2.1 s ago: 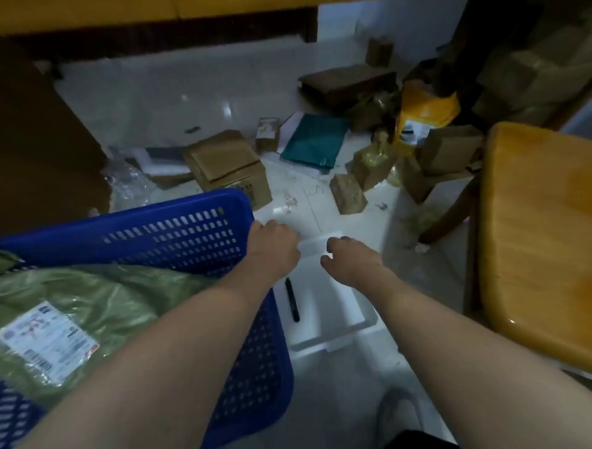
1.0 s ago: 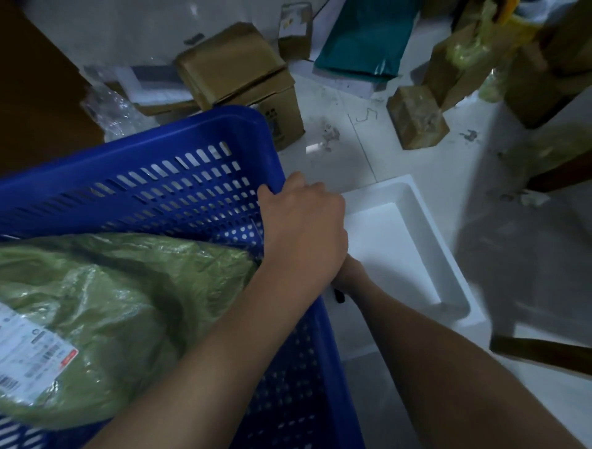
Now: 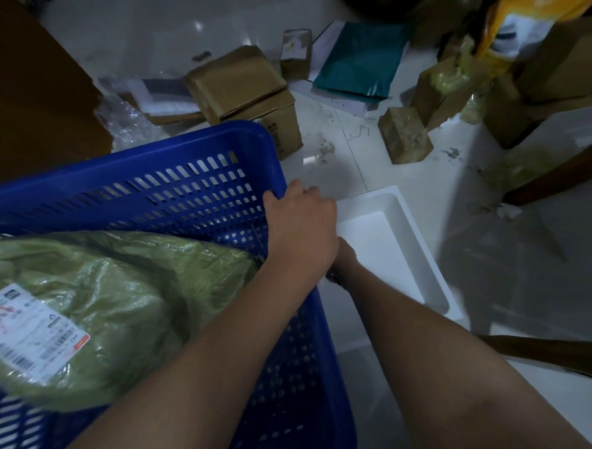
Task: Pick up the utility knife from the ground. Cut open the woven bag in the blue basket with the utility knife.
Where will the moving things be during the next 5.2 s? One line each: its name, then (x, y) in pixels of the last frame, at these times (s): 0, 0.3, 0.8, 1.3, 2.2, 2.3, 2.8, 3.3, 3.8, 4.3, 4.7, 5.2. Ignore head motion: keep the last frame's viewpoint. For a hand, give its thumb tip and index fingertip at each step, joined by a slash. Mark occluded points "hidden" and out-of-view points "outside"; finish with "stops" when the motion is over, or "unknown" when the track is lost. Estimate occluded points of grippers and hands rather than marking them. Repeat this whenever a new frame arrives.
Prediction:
black utility knife: (333, 277) (340, 228) (174, 263) hidden outside outside outside outside outside outside outside outside
green woven bag: (111, 310) (111, 310) (111, 310) (111, 310) (89, 323) (89, 325) (49, 355) (69, 386) (75, 350) (86, 347) stops
left hand: (319, 220)/(322, 212) (326, 215)/(329, 204) (188, 247)/(202, 185) unknown
right hand: (318, 248)/(318, 252) (335, 232)/(333, 233) (247, 244)/(237, 272) outside outside outside outside outside outside outside outside outside

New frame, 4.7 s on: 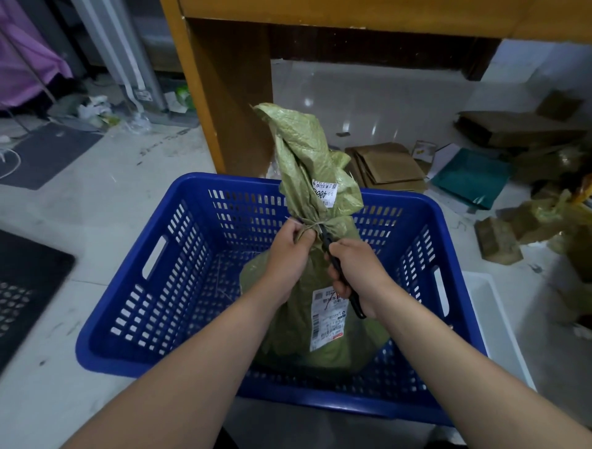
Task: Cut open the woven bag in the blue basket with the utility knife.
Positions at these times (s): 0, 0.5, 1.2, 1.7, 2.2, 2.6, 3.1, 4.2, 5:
black utility knife: (339, 270) (342, 261) (344, 263) (343, 261) (337, 263) (338, 259) (341, 257) (356, 258) (360, 256)
green woven bag: (313, 287) (311, 287) (313, 294) (314, 294) (313, 295) (314, 293) (314, 285) (322, 285) (324, 282)
left hand: (312, 228)/(313, 235) (317, 231)/(316, 241) (317, 226)/(328, 236) (320, 229)/(320, 235) (313, 233)/(317, 237) (315, 232)/(320, 235) (318, 229)/(328, 239) (326, 223)/(341, 240) (331, 224)/(343, 240)
right hand: (332, 247)/(326, 260) (335, 240)/(333, 252) (328, 235)/(338, 254) (329, 233)/(338, 252) (326, 234)/(333, 254) (326, 234)/(333, 252) (335, 242)/(330, 247) (343, 234)/(342, 256) (347, 232)/(346, 251)

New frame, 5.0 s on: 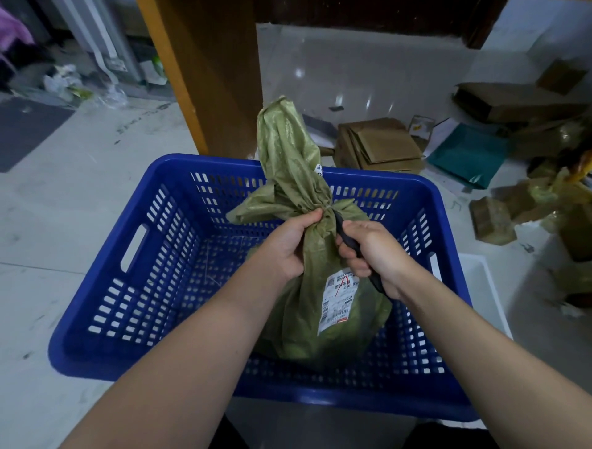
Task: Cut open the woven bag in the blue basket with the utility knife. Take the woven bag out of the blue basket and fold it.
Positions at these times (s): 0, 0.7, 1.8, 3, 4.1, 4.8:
black utility knife: (355, 248) (336, 262) (341, 238) (359, 210) (346, 231) (397, 118)
green woven bag: (316, 273) (316, 298) (310, 284) (326, 289) (316, 283) (298, 240)
left hand: (323, 213)/(337, 230) (316, 225)/(321, 231) (305, 211)/(317, 226) (322, 251)/(340, 243) (335, 234)/(333, 215) (256, 106)/(257, 136)
right hand: (341, 222)/(340, 242) (330, 230)/(330, 242) (338, 235)/(325, 225) (314, 232)/(328, 209) (304, 179)/(315, 185) (341, 150)/(363, 118)

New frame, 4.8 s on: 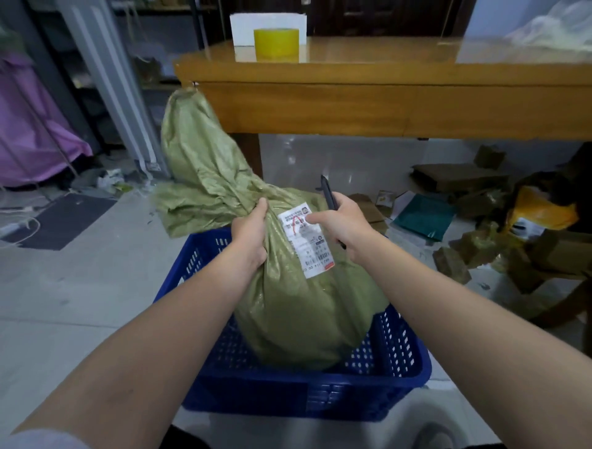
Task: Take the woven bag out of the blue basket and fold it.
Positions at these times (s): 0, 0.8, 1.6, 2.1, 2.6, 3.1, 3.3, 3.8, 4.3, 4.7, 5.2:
black utility knife: (330, 201) (422, 243) (413, 202) (379, 152) (360, 162) (381, 189) (382, 144) (379, 124) (371, 176) (378, 170) (398, 184)
green woven bag: (291, 264) (316, 242) (312, 244) (324, 250) (334, 274) (316, 251) (312, 230) (322, 244) (340, 231) (338, 231) (327, 198)
left hand: (268, 198)/(268, 211) (235, 205)/(250, 199) (228, 214)/(256, 215) (299, 185)/(277, 187) (334, 203)/(341, 198) (307, 149)/(316, 145) (300, 126)/(303, 116) (316, 98)/(320, 90) (352, 115)/(359, 67) (339, 230)/(295, 156) (308, 173)/(314, 180)
right hand: (306, 215)/(317, 201) (377, 238)/(421, 263) (396, 215)/(390, 205) (352, 166)/(352, 164) (337, 173)/(345, 174) (364, 206)/(370, 205) (367, 161)/(355, 158) (357, 128)/(346, 118) (352, 134)/(341, 134) (371, 131)/(349, 131) (399, 143)/(377, 140)

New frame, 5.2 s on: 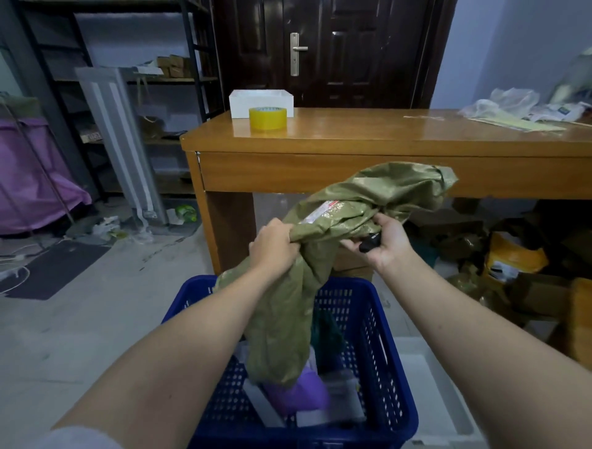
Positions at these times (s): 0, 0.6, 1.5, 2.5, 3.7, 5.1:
black utility knife: (370, 243) (384, 242) (339, 277) (361, 258) (392, 260) (376, 226)
green woven bag: (310, 255) (281, 255) (306, 247) (312, 250) (296, 278) (283, 315)
left hand: (293, 233)/(298, 240) (258, 226)/(268, 223) (281, 216)/(284, 209) (283, 211)/(289, 205) (207, 205)/(197, 210) (213, 259)/(216, 246)
right hand: (369, 209)/(350, 206) (353, 232)/(364, 231) (316, 251)/(322, 241) (334, 233)/(352, 228) (384, 223)/(382, 227) (370, 240)/(363, 243)

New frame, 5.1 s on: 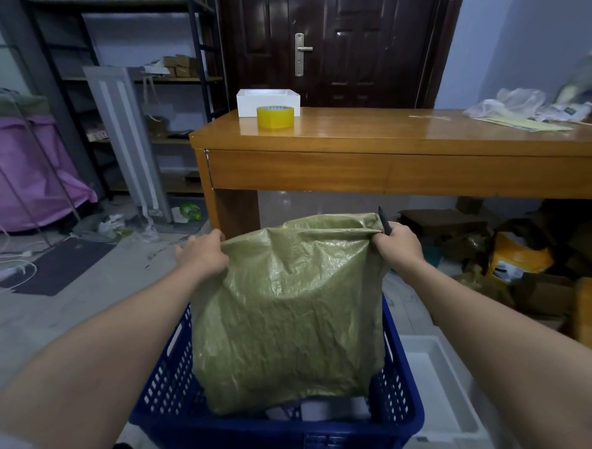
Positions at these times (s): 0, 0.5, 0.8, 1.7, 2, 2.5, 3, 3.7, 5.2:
black utility knife: (385, 223) (360, 199) (376, 240) hidden hidden hidden (333, 244) (321, 238) (338, 244)
green woven bag: (291, 310) (310, 303) (311, 251) (318, 272) (329, 276) (327, 300) (309, 307) (314, 265) (305, 272)
left hand: (223, 255)/(226, 241) (295, 239)/(293, 252) (264, 204)/(272, 212) (234, 224)/(219, 229) (293, 270)/(275, 227) (267, 263)/(260, 244) (268, 258)/(263, 246) (280, 230)/(269, 206) (273, 242)/(257, 239)
right hand: (378, 237)/(371, 240) (335, 221)/(349, 192) (337, 247)/(385, 238) (356, 247)/(351, 248) (361, 249)/(355, 252) (363, 257)/(372, 255) (312, 267)/(323, 244) (331, 248)/(329, 246) (318, 275)/(326, 233)

